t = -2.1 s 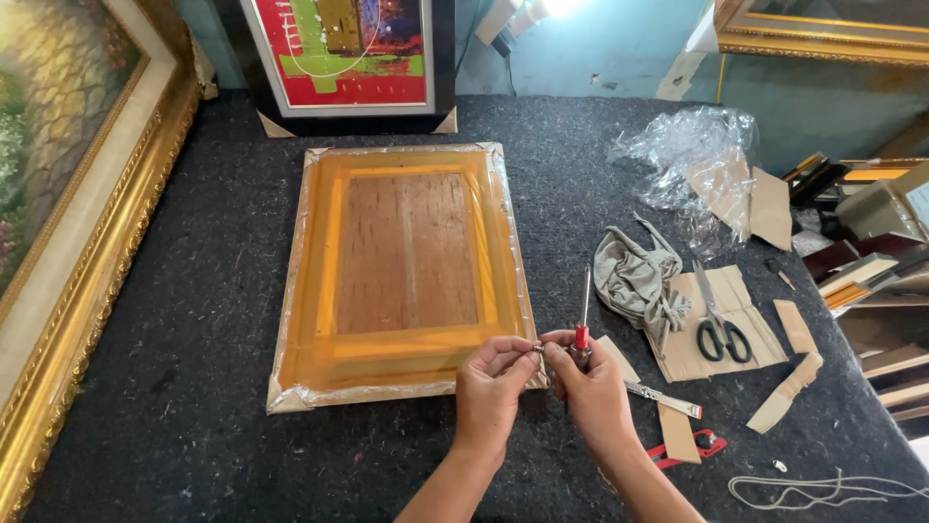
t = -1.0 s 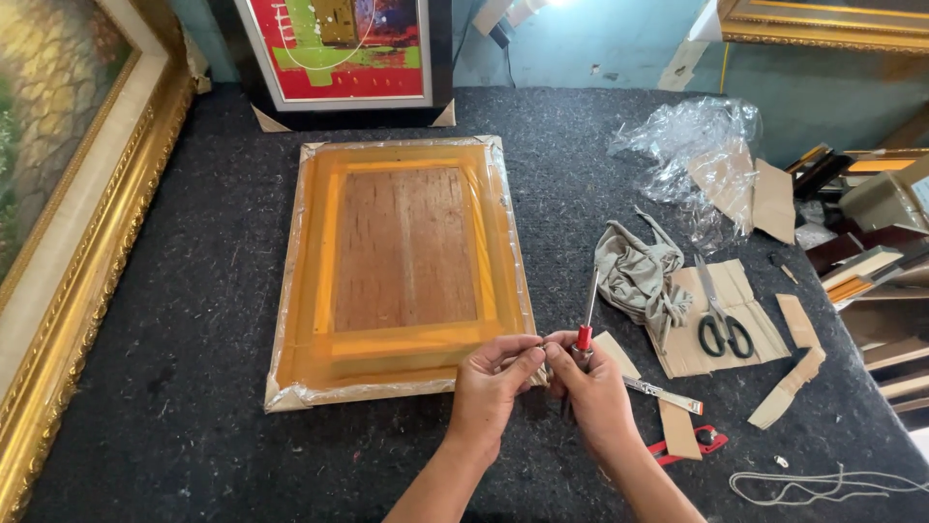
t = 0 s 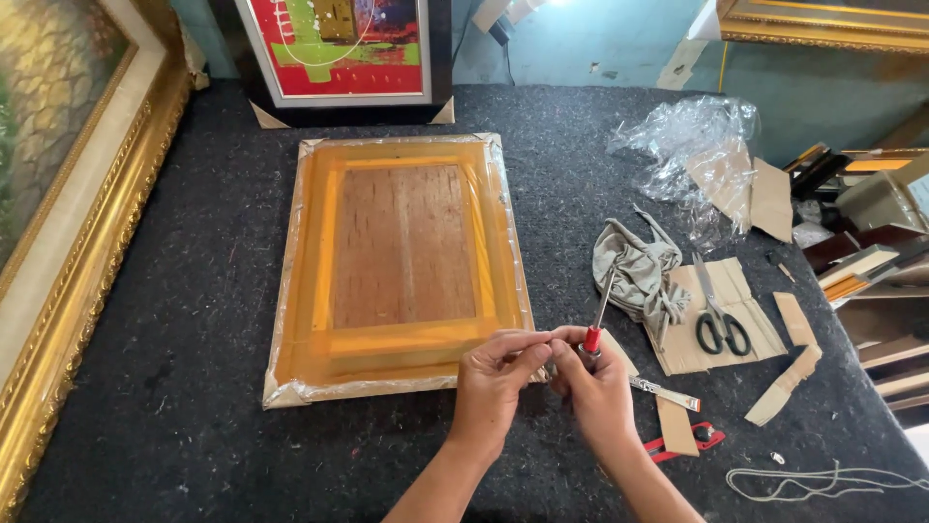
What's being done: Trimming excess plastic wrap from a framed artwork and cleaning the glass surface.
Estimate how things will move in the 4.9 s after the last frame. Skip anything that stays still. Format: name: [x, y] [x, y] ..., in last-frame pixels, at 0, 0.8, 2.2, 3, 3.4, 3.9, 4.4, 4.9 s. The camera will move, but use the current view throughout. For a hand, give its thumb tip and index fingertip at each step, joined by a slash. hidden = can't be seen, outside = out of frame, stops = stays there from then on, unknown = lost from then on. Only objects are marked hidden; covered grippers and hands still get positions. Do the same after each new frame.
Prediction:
red-collared screwdriver: [592, 340] [592, 333] [328, 294] [369, 315] [477, 308] [561, 304] [575, 306] [580, 307]
small metal ring hanger: [550, 341] [544, 336] [263, 397] [296, 375] [426, 334] [519, 325] [534, 321] [540, 317]
left hand: [550, 350]/[551, 339] [540, 340]/[544, 330] [267, 407]/[264, 395] [298, 381]/[298, 368] [426, 339]/[427, 330] [516, 331]/[518, 323] [527, 325]/[535, 318] [534, 325]/[537, 318]
right hand: [556, 342]/[548, 343] [553, 341]/[552, 340] [325, 311]/[330, 307] [350, 343]/[357, 342] [445, 341]/[448, 337] [522, 332]/[532, 332] [538, 324]/[542, 329] [547, 316]/[542, 321]

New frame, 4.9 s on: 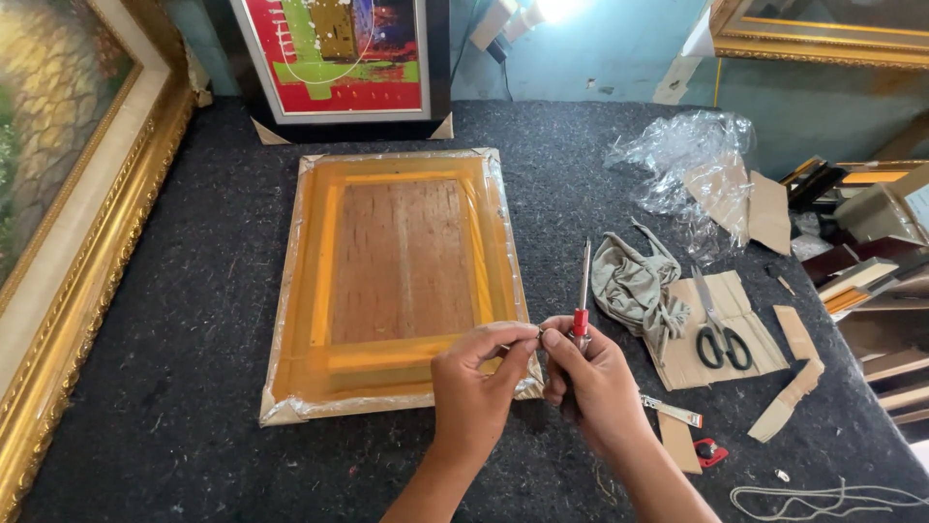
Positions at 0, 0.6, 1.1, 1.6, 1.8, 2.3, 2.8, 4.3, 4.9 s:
red-collared screwdriver: [581, 323] [586, 323] [593, 323] [602, 324] [604, 321] [608, 321] [606, 324] [572, 334] [559, 333]
small metal ring hanger: [540, 333] [545, 334] [545, 333] [541, 328] [544, 327] [546, 329] [546, 332] [530, 352] [516, 347]
left hand: [534, 341]/[538, 334] [537, 344]/[543, 338] [542, 343]/[544, 339] [537, 339]/[539, 334] [543, 341]/[545, 337] [542, 340]/[544, 335] [543, 342]/[545, 338] [525, 353]/[530, 350] [516, 347]/[517, 344]
right hand: [547, 332]/[542, 336] [555, 323]/[549, 337] [552, 324]/[551, 331] [548, 336]/[560, 326] [555, 326]/[565, 326] [557, 324]/[569, 322] [562, 323]/[569, 323] [535, 358]/[549, 342] [560, 380]/[556, 325]

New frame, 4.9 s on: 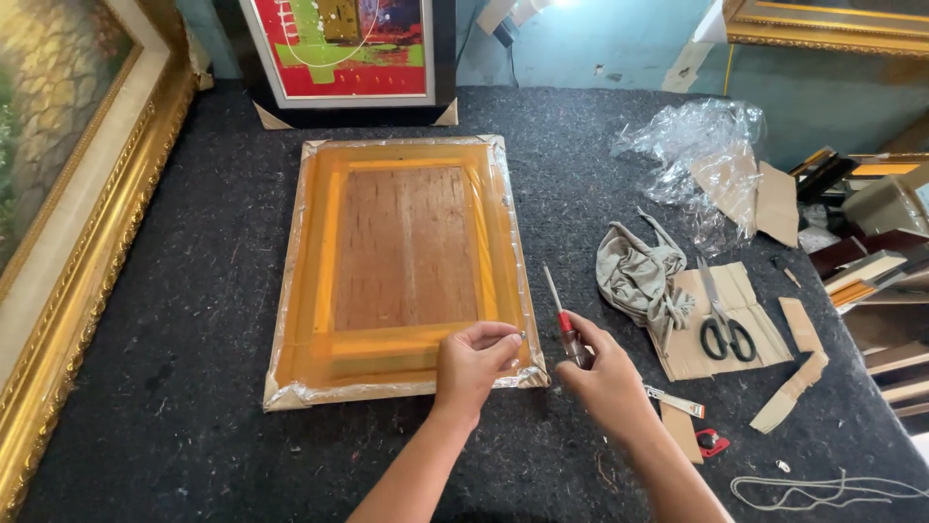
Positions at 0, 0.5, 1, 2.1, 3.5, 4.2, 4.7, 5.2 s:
red-collared screwdriver: [565, 323] [578, 312] [566, 298] [554, 264] [538, 246] stops
small metal ring hanger: [521, 336] [519, 264] [522, 266] [519, 272] stops
left hand: [521, 336]/[522, 333] [515, 271]/[518, 271] [514, 268]/[519, 270] [512, 275]/[520, 268] [515, 274]/[516, 268] stops
right hand: [565, 369]/[561, 314] [592, 337]/[588, 314] [581, 317]/[574, 298] [577, 274]/[571, 259] [541, 230]/[543, 242] [548, 227]/[553, 238] [555, 232]/[551, 244] [563, 231]/[551, 232]

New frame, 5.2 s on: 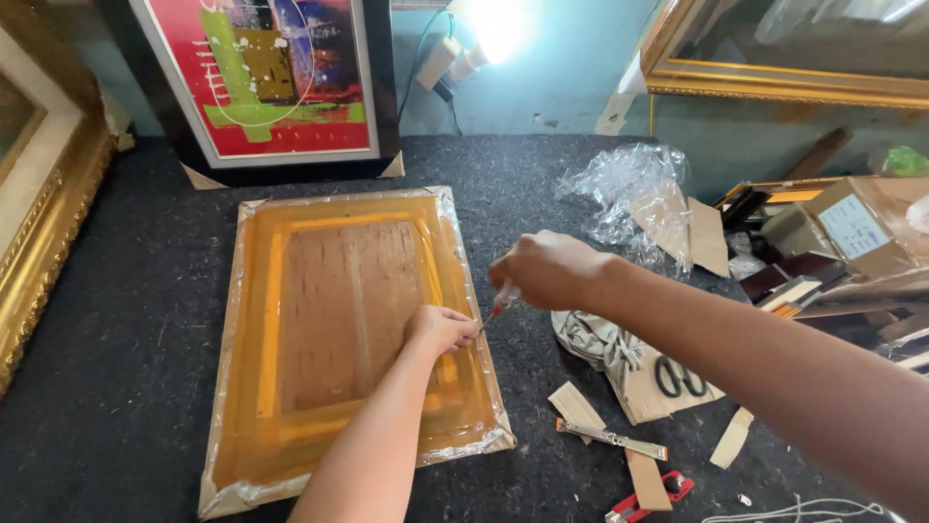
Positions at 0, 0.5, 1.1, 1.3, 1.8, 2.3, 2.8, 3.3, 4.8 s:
right hand: [514, 294]/[503, 294] [501, 296]/[516, 276] [531, 297]/[496, 275] [499, 289]/[498, 296] [511, 301]/[503, 307] [514, 291]/[493, 304] [526, 292]/[489, 281] [513, 284]/[514, 280] [512, 293]/[513, 294]

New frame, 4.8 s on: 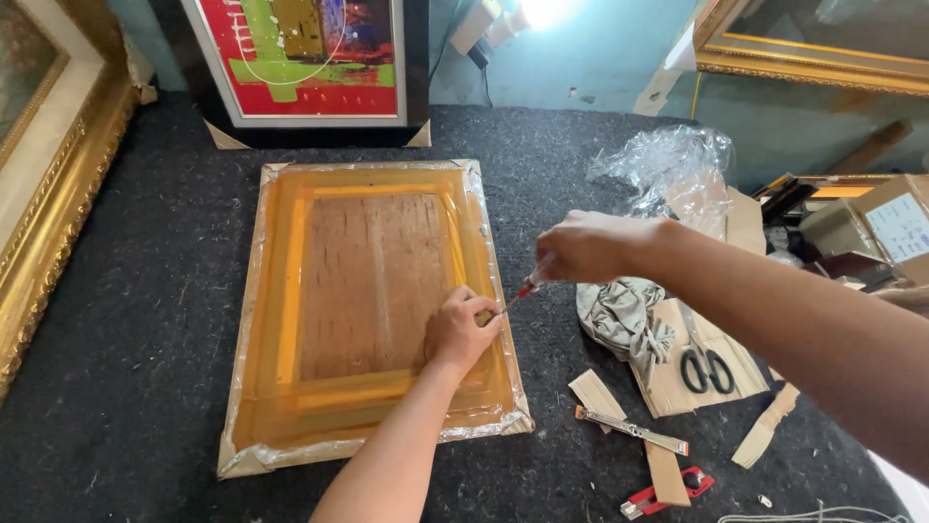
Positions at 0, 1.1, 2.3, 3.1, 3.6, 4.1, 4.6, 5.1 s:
right hand: [545, 271]/[544, 273] [545, 271]/[527, 289] [557, 264]/[531, 282] [539, 294]/[528, 295] [554, 275]/[536, 282] [518, 275]/[538, 261] [510, 252]/[532, 253] [526, 279]/[529, 277]

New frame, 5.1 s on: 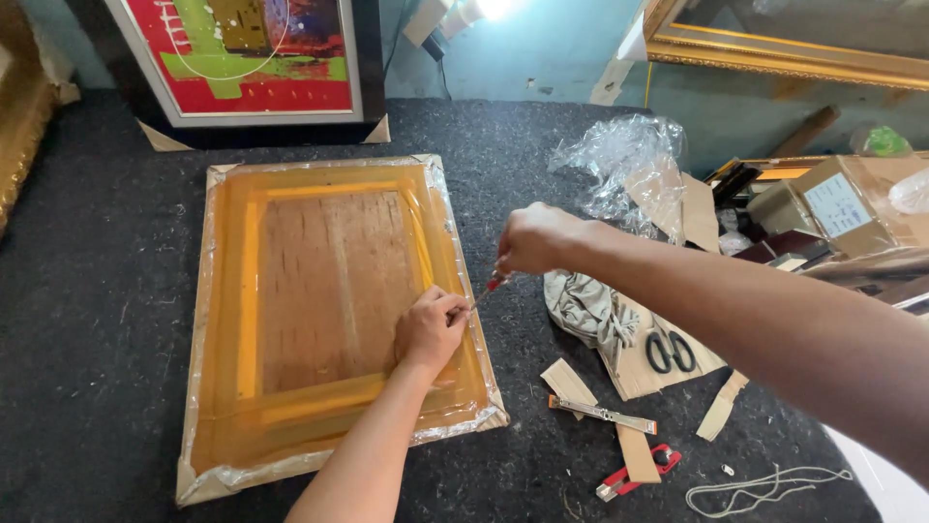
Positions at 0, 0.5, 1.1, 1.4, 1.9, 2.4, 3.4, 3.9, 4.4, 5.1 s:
red-collared screwdriver: [493, 283] [485, 291] [482, 294] [485, 288] [487, 291] [541, 319] [537, 333] stops
small metal ring hanger: [727, 469] [727, 469] [727, 469] [727, 469] [727, 469] [727, 469] [727, 469] [727, 469] [736, 471] [745, 436]
left hand: [467, 319]/[468, 313] [467, 317]/[467, 313] [466, 317]/[464, 318] [468, 315]/[467, 311] [467, 317]/[468, 317] [472, 316]/[466, 307] [424, 460]/[393, 400] [483, 462]/[458, 421] [677, 489]/[673, 458] [761, 443]/[758, 449]
right hand: [495, 271]/[498, 269] [488, 284]/[481, 292] [491, 290]/[486, 299] [484, 276]/[496, 274] [483, 286]/[488, 282] [574, 315]/[567, 332] [515, 427]/[505, 406] [657, 432]/[650, 422] [747, 476]/[740, 476] [812, 438]/[803, 426]

